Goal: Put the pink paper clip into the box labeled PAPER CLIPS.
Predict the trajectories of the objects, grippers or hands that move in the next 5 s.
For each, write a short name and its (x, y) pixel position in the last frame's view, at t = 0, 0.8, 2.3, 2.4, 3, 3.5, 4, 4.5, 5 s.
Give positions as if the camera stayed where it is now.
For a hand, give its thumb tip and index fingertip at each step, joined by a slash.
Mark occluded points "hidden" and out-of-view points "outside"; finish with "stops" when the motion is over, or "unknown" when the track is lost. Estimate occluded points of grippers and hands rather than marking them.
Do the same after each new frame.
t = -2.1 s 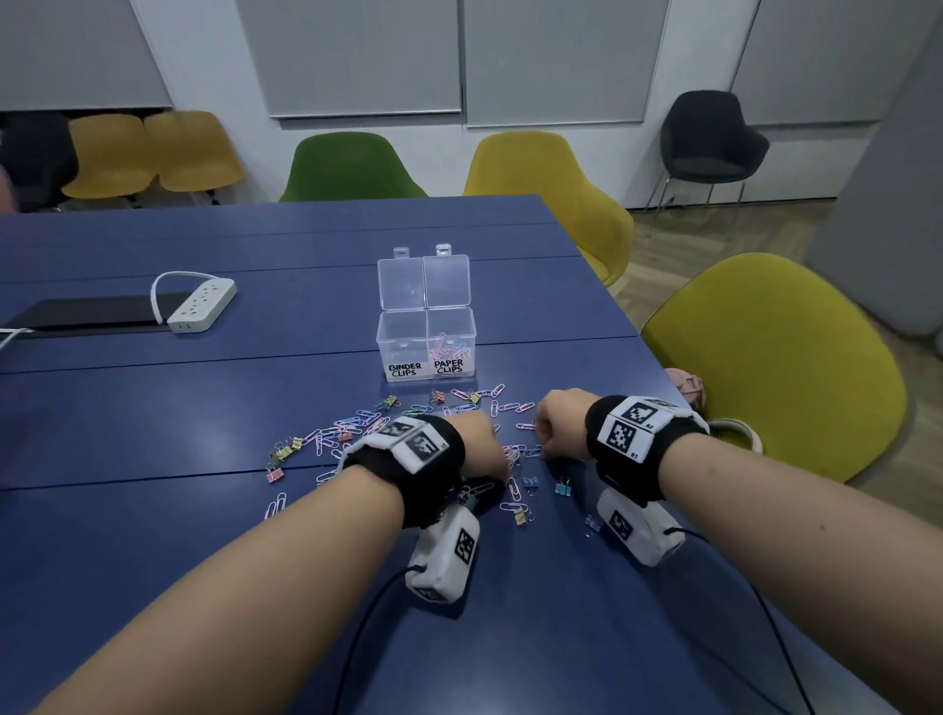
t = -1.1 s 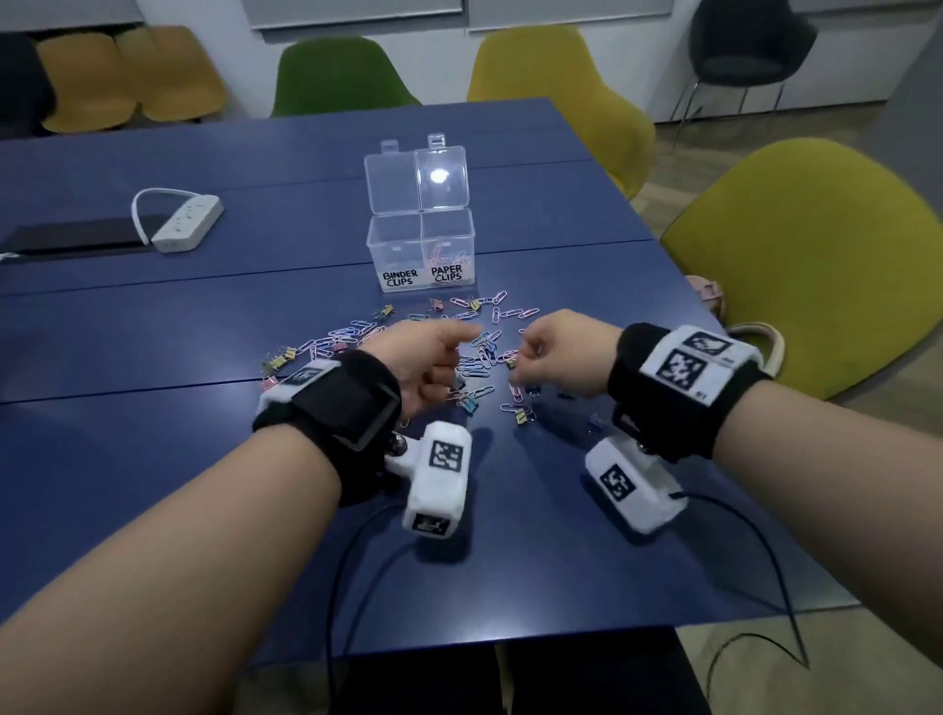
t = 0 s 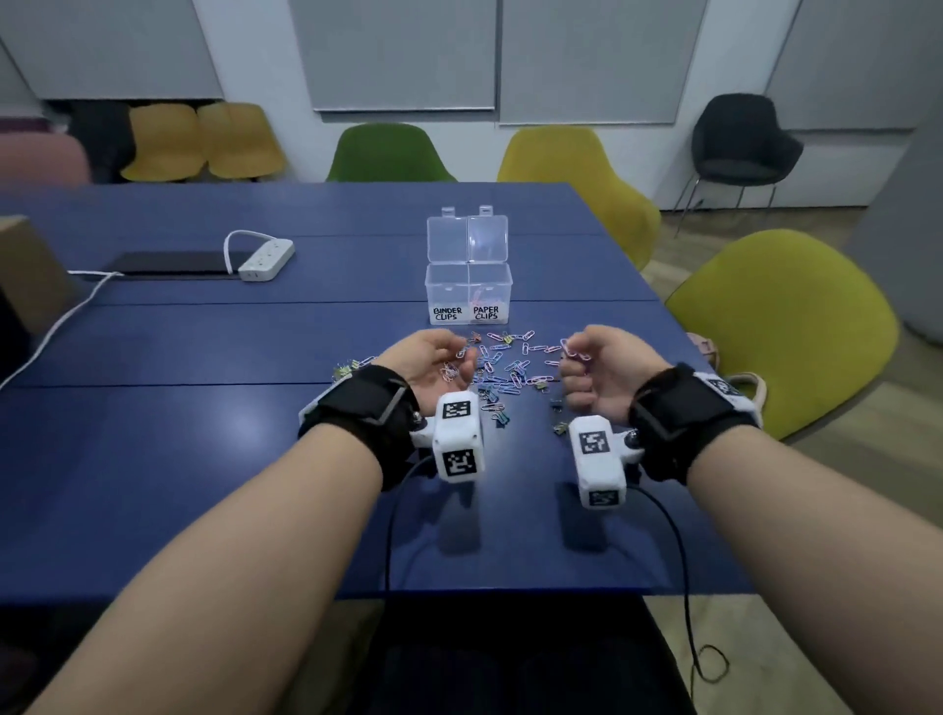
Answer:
left hand: (466, 349)/(470, 352) (508, 358)/(495, 367) (475, 224)/(488, 239) (471, 225)/(486, 238) (506, 330)/(502, 330) (510, 351)/(501, 351) (510, 346)/(508, 352) (484, 295)/(476, 295) (491, 348)/(492, 333)
right hand: (566, 357)/(581, 354) (555, 352)/(549, 362) (505, 196)/(511, 217) (487, 203)/(492, 226) (555, 352)/(546, 334) (546, 354)/(541, 355) (544, 329)/(550, 324) (557, 297)/(574, 296) (532, 351)/(525, 325)

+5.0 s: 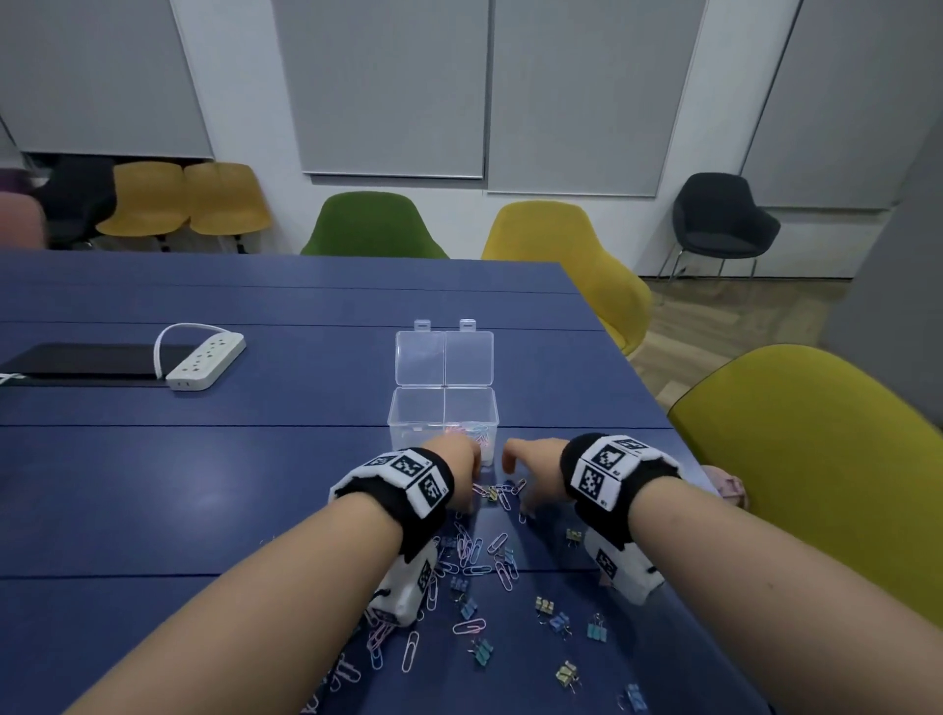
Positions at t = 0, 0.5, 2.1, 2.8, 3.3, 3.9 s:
left hand: (470, 506)/(471, 479) (474, 518)/(456, 505) (466, 511)/(465, 514) (491, 566)/(469, 543) (486, 547)/(477, 523) (444, 484)/(439, 492)
right hand: (523, 511)/(513, 469) (505, 527)/(518, 517) (575, 551)/(525, 514) (520, 559)/(532, 546) (522, 543)/(534, 550) (558, 499)/(565, 494)

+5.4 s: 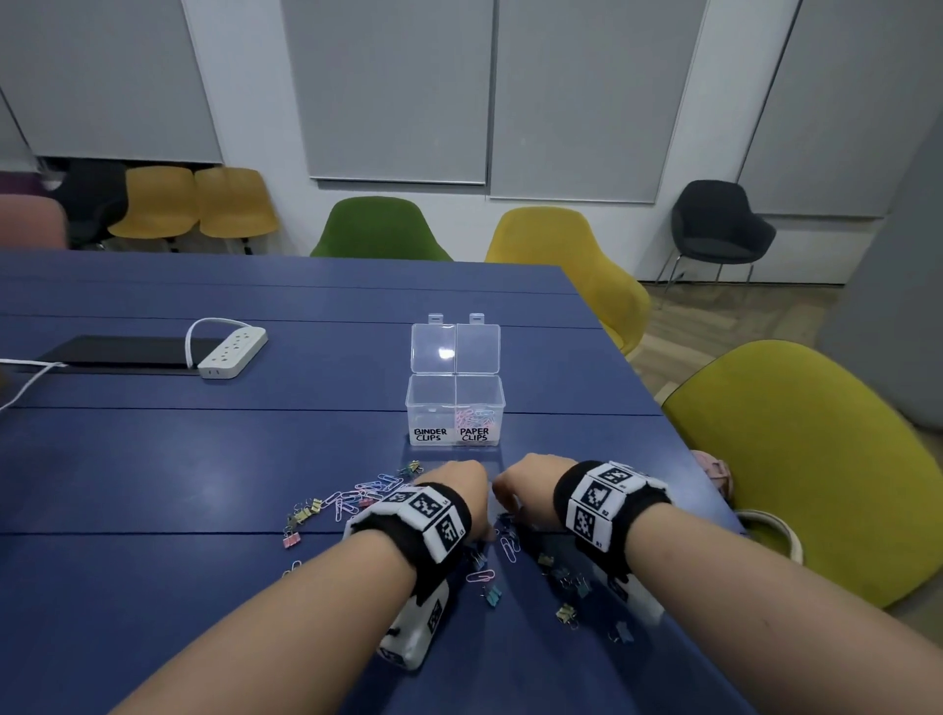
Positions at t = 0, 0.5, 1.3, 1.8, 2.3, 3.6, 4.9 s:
left hand: (492, 538)/(473, 516) (482, 541)/(474, 535) (433, 502)/(437, 494) (437, 513)/(432, 536) (463, 553)/(484, 545) (429, 496)/(421, 498) (370, 579)/(376, 588)
right hand: (529, 510)/(517, 506) (534, 529)/(549, 530) (550, 497)/(550, 505) (507, 528)/(503, 524) (514, 506)/(516, 506) (498, 526)/(509, 531) (424, 586)/(425, 577)

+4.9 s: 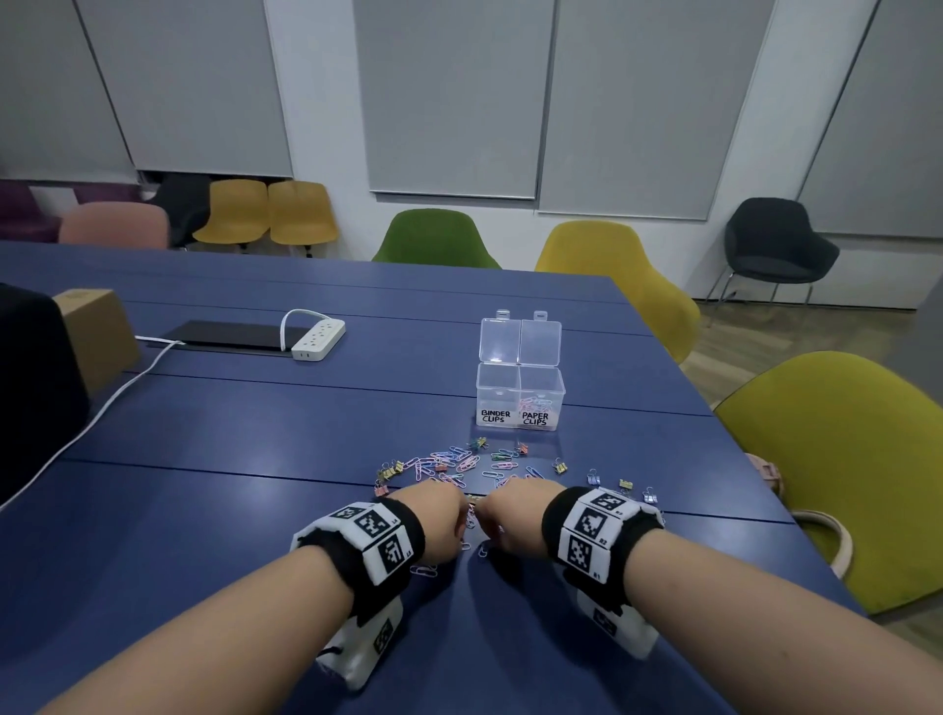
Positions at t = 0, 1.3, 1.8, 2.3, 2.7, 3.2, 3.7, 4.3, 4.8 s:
left hand: (450, 526)/(453, 536) (486, 441)/(492, 442) (532, 341)/(545, 347) (490, 357)/(500, 359) (434, 486)/(439, 473) (432, 555)/(445, 548) (434, 519)/(452, 521) (419, 495)/(402, 495) (418, 546)/(410, 540)
right hand: (497, 534)/(496, 530) (590, 440)/(588, 457) (575, 337)/(570, 360) (542, 325)/(535, 347) (528, 427)/(522, 430) (496, 543)/(473, 542) (503, 521)/(489, 526) (523, 465)/(523, 473) (518, 559)/(510, 531)

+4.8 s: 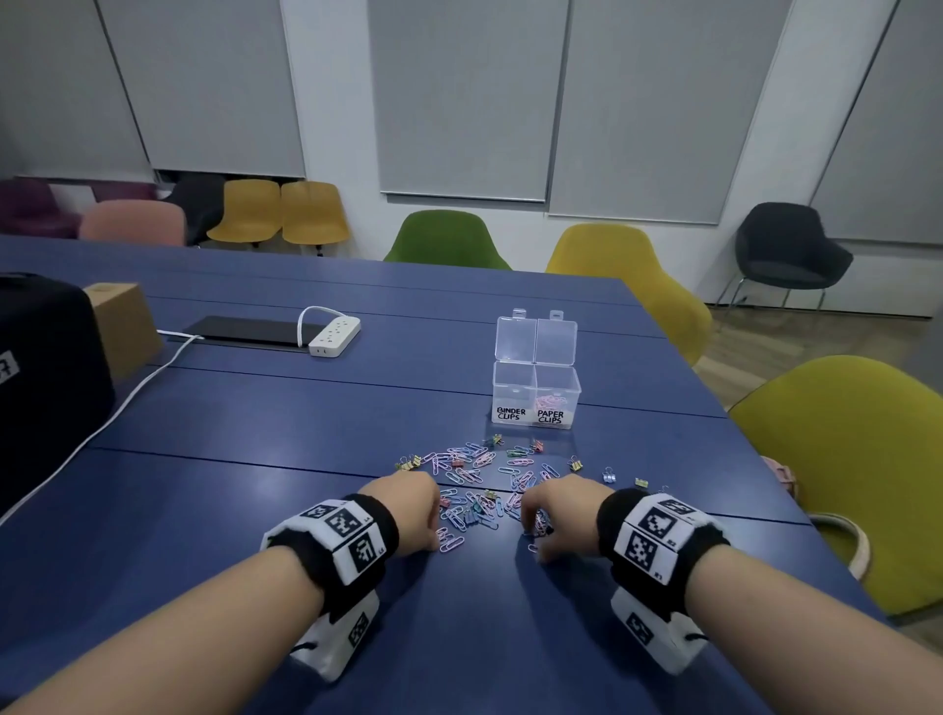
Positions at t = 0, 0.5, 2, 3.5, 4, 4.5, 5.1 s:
bunch of pink and blue paper clips: hidden hidden (377, 471) (423, 470) (459, 458) hidden hidden
left hand: (437, 538)/(429, 533) (437, 529)/(413, 527) (390, 445)/(386, 458) (436, 448)/(440, 454) (472, 441)/(476, 446) (536, 354)/(545, 351) (518, 326)/(534, 334)
right hand: (536, 553)/(528, 526) (544, 534)/(544, 544) (554, 452)/(578, 463) (520, 499)/(536, 502) (561, 432)/(572, 445) (597, 361)/(611, 379) (558, 316)/(550, 343)

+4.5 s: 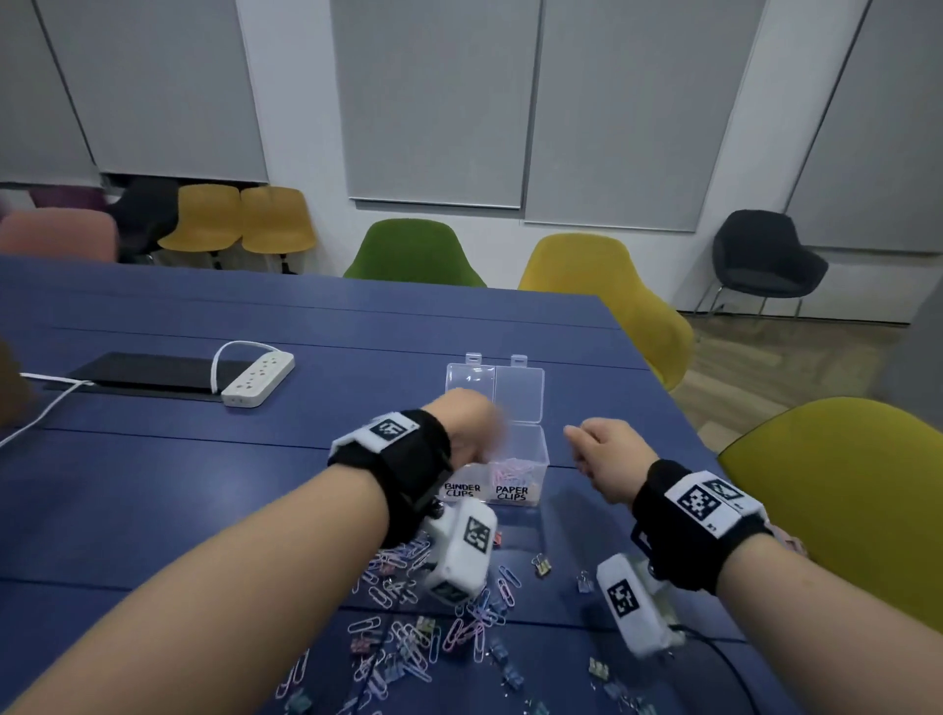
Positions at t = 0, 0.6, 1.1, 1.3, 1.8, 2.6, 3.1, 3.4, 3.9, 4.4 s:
left hand: (490, 419)/(500, 419) (464, 386)/(485, 396) (312, 608)/(286, 605) (298, 680)/(251, 679) (326, 654)/(308, 624) (355, 604)/(318, 623) (363, 707)/(339, 703) (360, 708)/(335, 706) (364, 706)/(334, 701) (369, 590)/(360, 612)
right hand: (568, 425)/(585, 453) (519, 366)/(509, 401) (498, 526)/(498, 538) (475, 619)/(455, 609) (453, 637)/(450, 620) (535, 640)/(537, 596) (480, 675)/(490, 653) (482, 656)/(490, 621) (499, 611)/(483, 603) (467, 670)/(489, 669)

